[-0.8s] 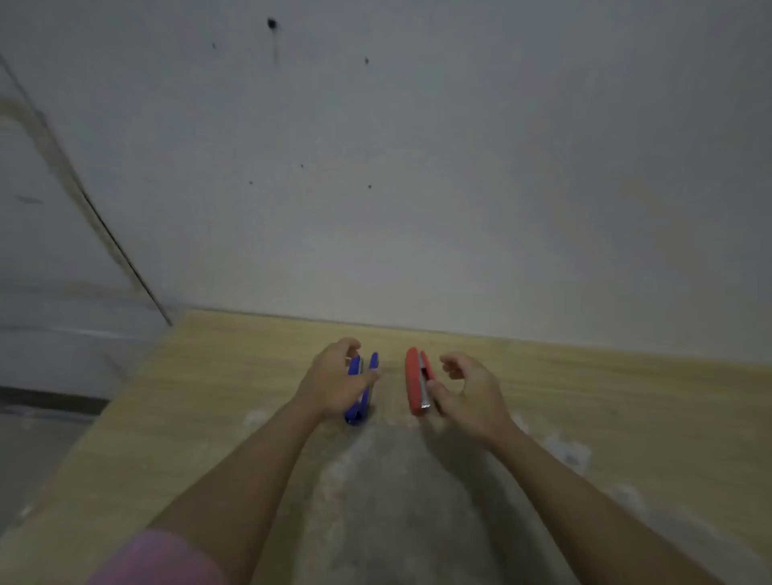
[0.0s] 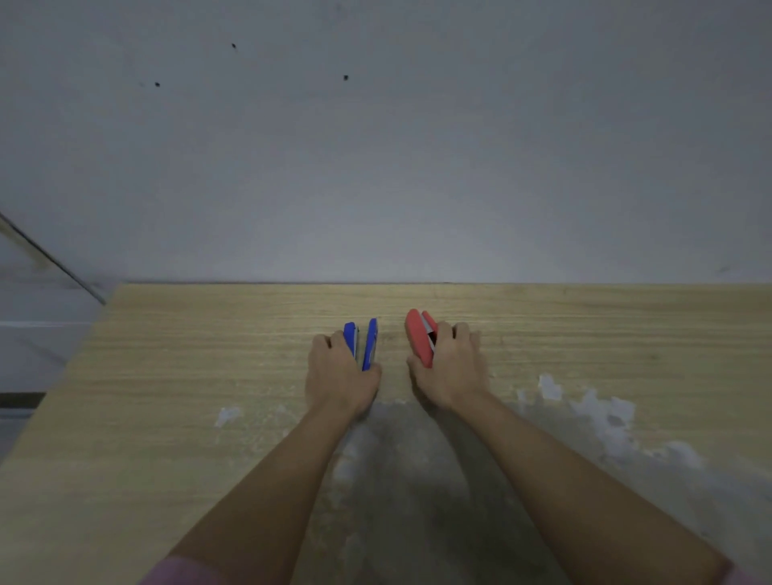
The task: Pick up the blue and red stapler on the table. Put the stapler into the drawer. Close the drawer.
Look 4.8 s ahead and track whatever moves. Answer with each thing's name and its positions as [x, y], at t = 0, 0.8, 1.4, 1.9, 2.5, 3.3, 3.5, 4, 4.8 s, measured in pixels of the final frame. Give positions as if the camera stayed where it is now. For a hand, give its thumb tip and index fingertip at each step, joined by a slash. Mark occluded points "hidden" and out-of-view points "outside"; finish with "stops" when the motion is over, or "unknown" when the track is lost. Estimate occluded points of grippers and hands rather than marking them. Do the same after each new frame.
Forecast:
blue stapler: [359, 351] [725, 517] outside hidden outside outside outside stops
red stapler: [423, 341] outside outside hidden outside outside outside hidden hidden
left hand: [379, 360]/[347, 340] [712, 497]/[652, 424] outside outside outside outside outside outside outside
right hand: [410, 350]/[439, 325] [762, 495]/[762, 436] outside outside outside outside outside outside outside

